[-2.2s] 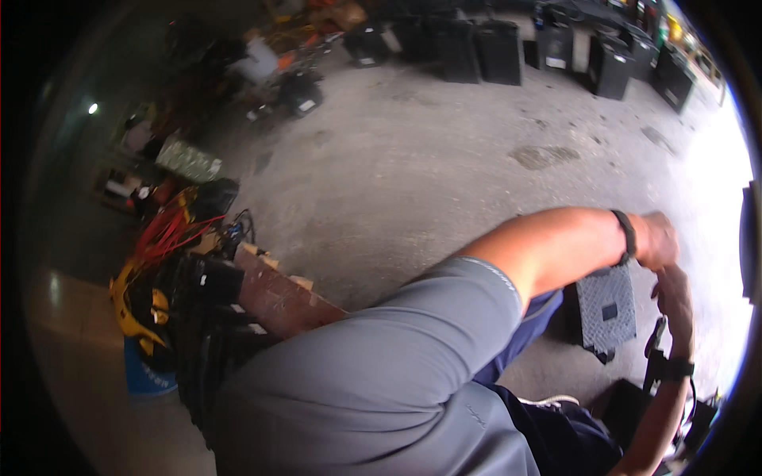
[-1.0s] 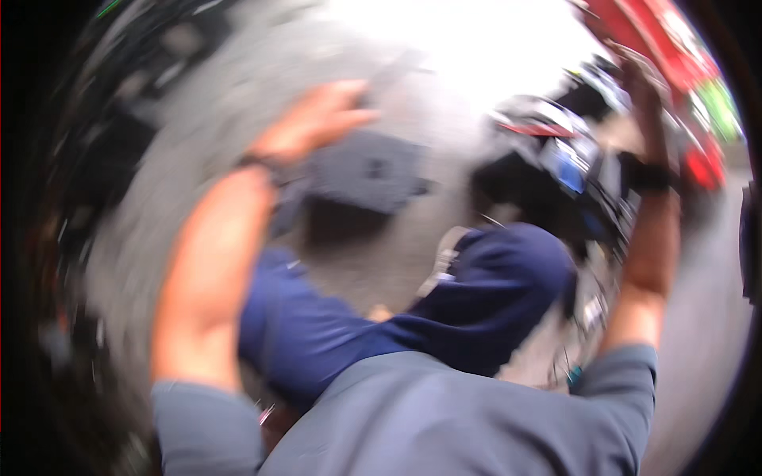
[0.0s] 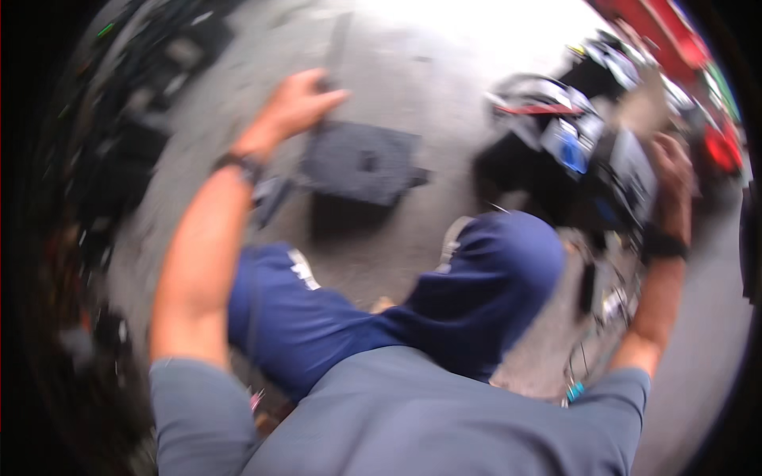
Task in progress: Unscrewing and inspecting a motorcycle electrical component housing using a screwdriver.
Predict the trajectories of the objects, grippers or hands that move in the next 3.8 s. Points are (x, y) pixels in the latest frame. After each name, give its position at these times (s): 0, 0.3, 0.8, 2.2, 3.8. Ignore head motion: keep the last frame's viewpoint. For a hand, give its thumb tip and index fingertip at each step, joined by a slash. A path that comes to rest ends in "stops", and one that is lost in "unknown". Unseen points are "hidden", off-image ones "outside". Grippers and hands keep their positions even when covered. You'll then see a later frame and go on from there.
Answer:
black-handled screwdriver: (331, 65) (295, 40) (335, 110) (383, 134) hidden
black ribbed battery housing: (361, 164) (361, 164) (361, 164) (358, 164) (389, 159)
left hand: (342, 97)/(328, 94) (329, 41)/(315, 41) (215, 50)/(222, 52) (307, 191)/(311, 193) (337, 68)/(328, 59)
right hand: (658, 145)/(657, 136) (428, 58)/(420, 19) (372, 129)/(369, 110) (414, 143)/(411, 135) (351, 88)/(356, 87)

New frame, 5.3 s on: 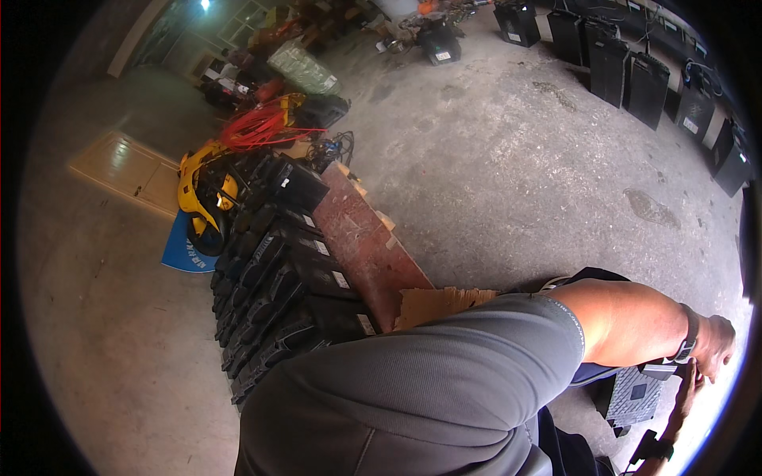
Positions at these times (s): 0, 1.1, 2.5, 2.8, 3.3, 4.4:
left hand: (709, 384)/(718, 365) (710, 383)/(719, 365) (706, 388)/(711, 376) (704, 388)/(705, 377) (707, 389)/(705, 383) (704, 385)/(705, 389)
right hand: (687, 366)/(686, 369) (686, 368)/(684, 372) (686, 373)/(683, 378) (685, 374)/(682, 380) (682, 380)/(680, 386) (682, 380)/(678, 387)

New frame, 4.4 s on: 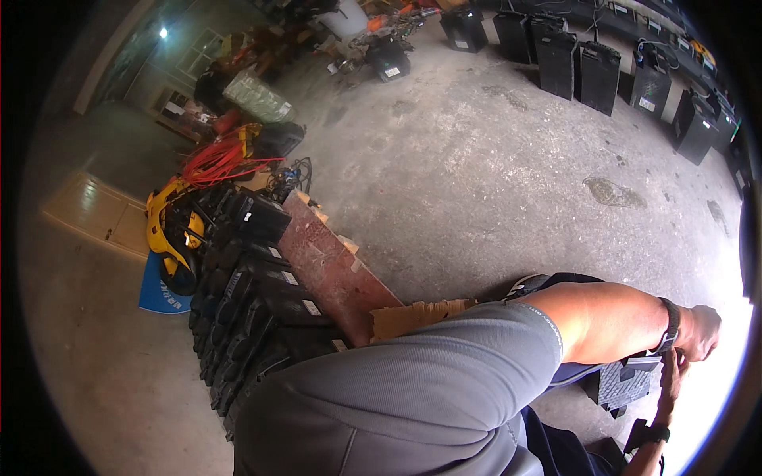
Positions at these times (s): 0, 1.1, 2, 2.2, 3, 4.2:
black-handled screwdriver: hidden hidden (661, 357) (659, 372) (658, 394) (657, 390)
left hand: (696, 354)/(698, 357) (695, 357)/(696, 361) (711, 313)/(712, 310) (709, 325)/(710, 320) (704, 341)/(703, 339) (699, 344)/(698, 341)
right hand: (673, 352)/(670, 359) (671, 353)/(669, 362) (670, 366)/(670, 367) (674, 369)/(671, 377) (664, 384)/(668, 391) (651, 391)/(659, 395)

